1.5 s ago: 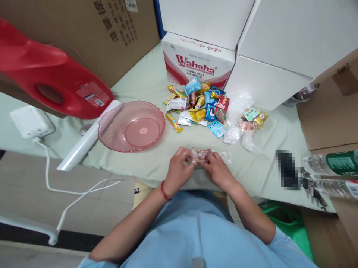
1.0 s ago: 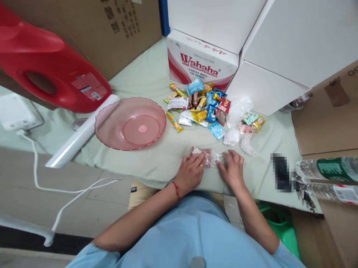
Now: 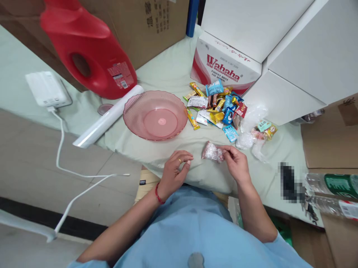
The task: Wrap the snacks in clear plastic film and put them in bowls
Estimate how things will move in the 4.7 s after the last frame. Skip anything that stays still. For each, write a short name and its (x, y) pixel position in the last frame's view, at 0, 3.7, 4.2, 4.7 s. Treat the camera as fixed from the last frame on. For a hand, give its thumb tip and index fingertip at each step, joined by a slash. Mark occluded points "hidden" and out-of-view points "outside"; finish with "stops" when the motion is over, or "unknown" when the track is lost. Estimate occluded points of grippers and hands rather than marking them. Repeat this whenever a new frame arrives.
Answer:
red-brown snack packet: (213, 152) (172, 114) (177, 114) (177, 114)
pink snack packet: (258, 135) (182, 125) (182, 123) (183, 121)
clear plastic film sheet: (213, 152) (172, 114) (177, 114) (177, 114)
left hand: (189, 161)/(195, 160) (180, 125)/(184, 121) (183, 124)/(184, 119) (152, 142)/(156, 133)
right hand: (223, 150)/(218, 148) (261, 117)/(257, 117) (267, 128)/(268, 129) unknown

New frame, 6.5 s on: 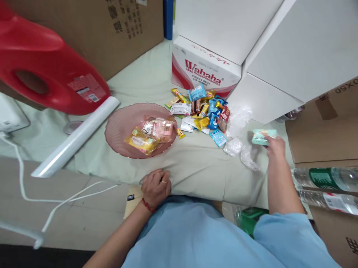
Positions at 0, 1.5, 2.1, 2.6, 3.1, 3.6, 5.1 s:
pink translucent bowl: (141, 130) (151, 128) (278, 130) (265, 130) stops
mint green snack packet: (263, 137) (269, 125) stops
clear plastic film sheet: (249, 157) (249, 157) (249, 157) (249, 157) (240, 159) (213, 162) (196, 156)
left hand: (167, 176)/(171, 173) (165, 177)/(169, 174) (172, 167)/(166, 178) (168, 171)/(167, 180) (209, 163)/(207, 161) (204, 159)/(200, 161) (176, 160)/(170, 157)
right hand: (264, 132)/(269, 134) (179, 133)/(180, 138) (288, 150)/(287, 151) (270, 145)/(266, 150) (242, 161)/(240, 162) (234, 156)/(221, 160) (209, 170)/(209, 162)

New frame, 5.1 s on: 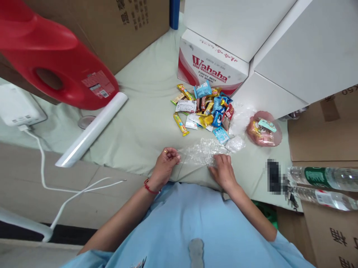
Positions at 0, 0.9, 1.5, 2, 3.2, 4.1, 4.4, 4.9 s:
clear plastic film sheet: (200, 153) (204, 154) (205, 159) (208, 158) (204, 158) (203, 162) (201, 160) (198, 164)
left hand: (181, 155)/(176, 152) (183, 164)/(198, 158) (187, 163)/(187, 170) (174, 159)/(173, 155) (184, 160)/(183, 144) (185, 155)/(186, 143) (184, 155)/(186, 143) (179, 156)/(182, 143)
right hand: (212, 165)/(212, 158) (199, 138)/(203, 138) (220, 148)/(220, 146) (230, 152)/(231, 149) (222, 156)/(220, 151) (219, 193)/(215, 182) (217, 174)/(216, 162) (190, 117)/(190, 103)

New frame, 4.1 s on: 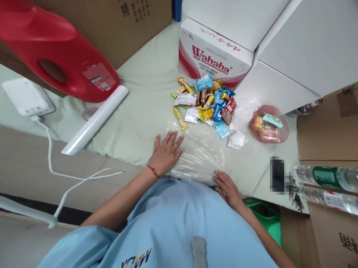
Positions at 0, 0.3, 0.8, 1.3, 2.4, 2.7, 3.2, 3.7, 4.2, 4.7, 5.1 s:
white and brown snack packet: (185, 99) (185, 99) (185, 99) (191, 117) (192, 148) (192, 148) (192, 148) (192, 148) (196, 149) (190, 145) (187, 142)
clear plastic film sheet: (199, 155) (196, 153) (192, 156) (192, 156) (192, 156) (191, 155) (191, 147) (188, 146) (191, 146) (186, 146) (185, 143)
left hand: (183, 148)/(184, 137) (181, 149)/(184, 137) (176, 149)/(180, 137) (176, 149)/(180, 137) (159, 172)/(171, 161) (165, 150)/(169, 149) (167, 147)/(168, 152) (162, 141)/(159, 134) (184, 153)/(192, 145) (183, 150)/(190, 148) (166, 132)/(164, 126)
right hand: (217, 187)/(212, 177) (215, 169)/(214, 157) (188, 110)/(188, 96) (190, 125)/(192, 109) (216, 166)/(211, 165) (215, 148)/(213, 148) (215, 146)/(214, 148) (205, 131)/(204, 128) (190, 128)/(190, 130) (190, 151)/(183, 147) (189, 151)/(181, 147)

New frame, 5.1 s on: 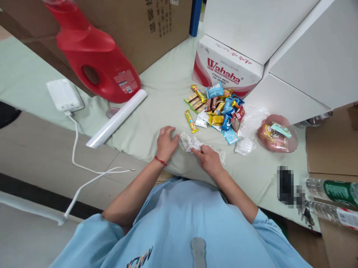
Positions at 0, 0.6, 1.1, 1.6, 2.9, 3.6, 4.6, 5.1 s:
white and brown snack packet: (195, 145) (199, 147) (201, 146) (190, 143) (286, 141) (286, 138) (286, 143) (286, 143)
clear plastic film sheet: (195, 145) (208, 148) (208, 149) (190, 143) (286, 140) (286, 138) (286, 143) (286, 143)
clear plastic film sheet: (244, 147) (244, 147) (244, 147) (244, 147) (244, 147) (244, 147) (218, 147) (210, 154)
left hand: (177, 133)/(176, 129) (199, 149)/(201, 145) (198, 158)/(207, 150) (191, 162)/(198, 156) (178, 155)/(184, 152) (179, 156)/(183, 152) (209, 148)/(206, 147) (207, 149)/(208, 148)
right hand: (198, 153)/(190, 149) (197, 158)/(191, 155) (220, 154)/(220, 152) (192, 142)/(190, 143) (298, 135)/(300, 134) (289, 138)/(283, 137) (227, 150)/(228, 150) (217, 154)/(218, 149)

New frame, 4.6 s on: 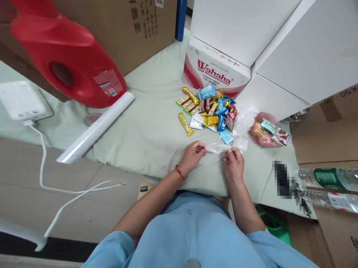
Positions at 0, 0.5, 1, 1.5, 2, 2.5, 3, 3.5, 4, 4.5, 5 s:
clear plastic film sheet: (217, 148) (210, 156) (214, 148) (202, 155) (210, 160) (206, 160) (204, 152) (213, 159) (213, 155) (213, 152) (208, 163)
left hand: (208, 150)/(205, 149) (207, 151)/(207, 150) (199, 146)/(196, 143) (205, 156)/(201, 156) (205, 161)/(207, 162) (195, 149)/(192, 151) (189, 146)/(190, 150) (186, 143)/(189, 148) (189, 143)/(192, 147) (198, 154)/(189, 147) (194, 154)/(191, 157)
right hand: (228, 150)/(228, 150) (219, 155)/(218, 150) unknown

